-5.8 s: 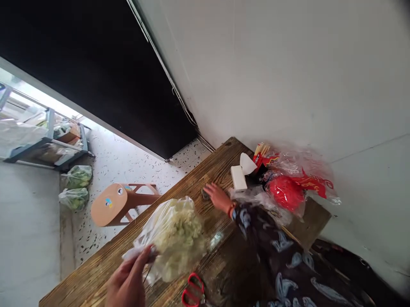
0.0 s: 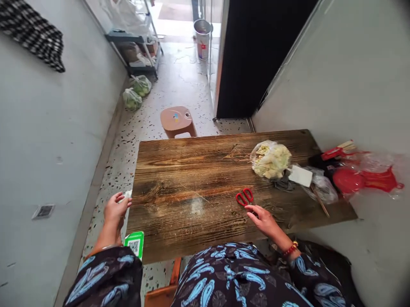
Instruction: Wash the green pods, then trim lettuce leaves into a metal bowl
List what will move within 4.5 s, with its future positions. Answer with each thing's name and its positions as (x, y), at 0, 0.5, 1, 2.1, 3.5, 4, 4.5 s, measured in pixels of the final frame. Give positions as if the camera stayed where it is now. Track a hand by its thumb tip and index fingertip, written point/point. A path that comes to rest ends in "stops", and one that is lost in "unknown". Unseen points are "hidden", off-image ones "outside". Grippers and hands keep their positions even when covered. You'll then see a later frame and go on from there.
clear plastic bag of cauliflower: (270, 159) (270, 159) (270, 159) (270, 159) (268, 160) (274, 155) (279, 157)
red-handled scissors: (247, 201) (248, 194) (302, 195) hidden hidden hidden (313, 202)
gray wiping cloth: (282, 183) (282, 183) (282, 183) (257, 209) (280, 163) (307, 150) (284, 160)
left hand: (129, 197)/(124, 194) (190, 201)/(183, 196) (233, 202)/(223, 201) (242, 218)/(235, 217) (245, 213)/(237, 213) (240, 209)/(233, 210) (243, 203)/(238, 203)
right hand: (248, 213)/(244, 209) (248, 200)/(247, 188) (303, 191)/(295, 185) (264, 213)/(262, 199) (285, 166)/(279, 158) (319, 142)/(319, 143) unknown

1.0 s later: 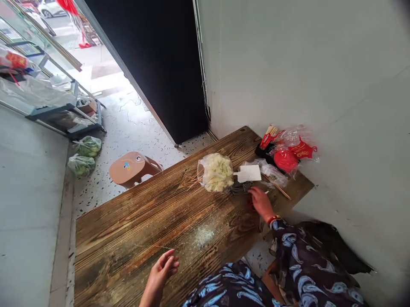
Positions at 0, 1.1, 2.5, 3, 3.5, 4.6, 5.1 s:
clear plastic bag of cauliflower: (216, 172) (216, 172) (219, 177) (220, 171) (227, 167) (238, 161) (238, 161)
red-handled scissors: (253, 200) hidden hidden hidden (262, 207) stops
gray wiping cloth: (240, 188) (227, 233) (225, 177) (237, 157) (225, 175) (200, 210) (167, 261)
left hand: (175, 255)/(175, 252) (195, 266)/(192, 265) (190, 261)/(189, 262) (189, 256)/(188, 258) (191, 247)/(190, 247) (168, 272)/(166, 268) (135, 268)/(125, 263)
right hand: (254, 195)/(247, 191) (231, 236)/(221, 224) (223, 182)/(218, 176) (233, 152)/(237, 151) unknown

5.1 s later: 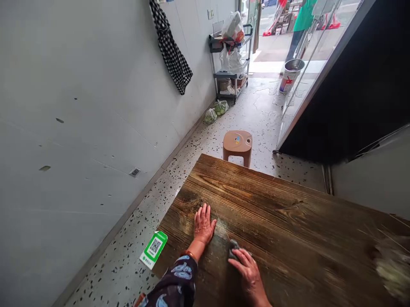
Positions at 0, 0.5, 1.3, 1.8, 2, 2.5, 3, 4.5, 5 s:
gray wiping cloth: (234, 250) (300, 202) (228, 167) (200, 205) (294, 222) (210, 241) (279, 284) hidden hidden
right hand: (247, 263)/(237, 252) (288, 200)/(298, 191) (221, 169)/(222, 161) (201, 201)/(195, 193) (279, 219)/(284, 207) (218, 252)/(213, 240) outside/(291, 301) unknown

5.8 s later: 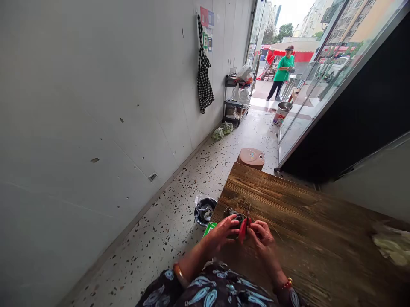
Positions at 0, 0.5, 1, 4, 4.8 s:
red-handled scissors: (245, 227) (254, 228) (224, 227) (280, 210) (280, 210)
gray wiping cloth: (233, 217) (233, 217) (244, 220) (321, 190) (263, 196)
left hand: (229, 219)/(239, 215) (276, 252)/(270, 232) (244, 230)/(238, 225) (301, 204)/(291, 208) (302, 207)/(290, 211)
right hand: (249, 230)/(248, 229) (268, 247)/(262, 239) (258, 236)/(262, 221) (329, 193)/(329, 188) (281, 192)/(279, 193)

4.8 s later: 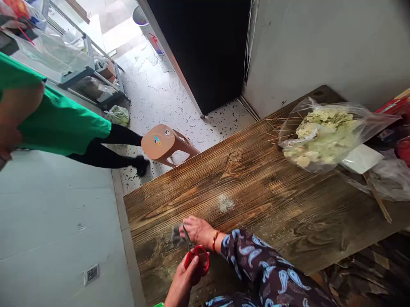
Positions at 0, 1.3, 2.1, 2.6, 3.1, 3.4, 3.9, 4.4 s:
red-handled scissors: (195, 255) outside outside outside outside outside outside outside
gray wiping cloth: (178, 235) (200, 209) (155, 271) (155, 274) (154, 277) (174, 255) (174, 255) hidden
left hand: (199, 256)/(202, 251) outside outside outside outside outside outside outside
right hand: (179, 233)/(179, 235) (197, 242)/(188, 234) outside unknown

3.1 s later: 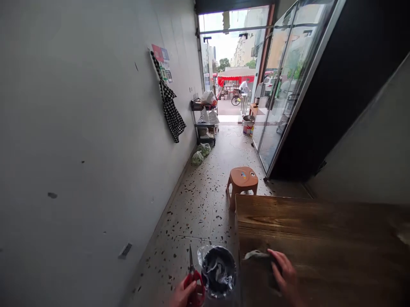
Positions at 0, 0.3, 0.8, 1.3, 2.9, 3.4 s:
red-handled scissors: (193, 281) (151, 269) (119, 237) (164, 175) (222, 113) (222, 108)
gray wiping cloth: (264, 261) (282, 256) (282, 256) hidden hidden hidden
left hand: (198, 280)/(198, 280) (155, 266)/(157, 267) (122, 231)/(128, 234) (166, 171)/(167, 175) (213, 112)/(215, 117) (223, 104)/(224, 109)
right hand: (271, 263)/(266, 252) (274, 258)/(277, 252) (171, 204)/(178, 201) (199, 167)/(202, 168) (220, 111)/(221, 113) (222, 109)/(222, 108)

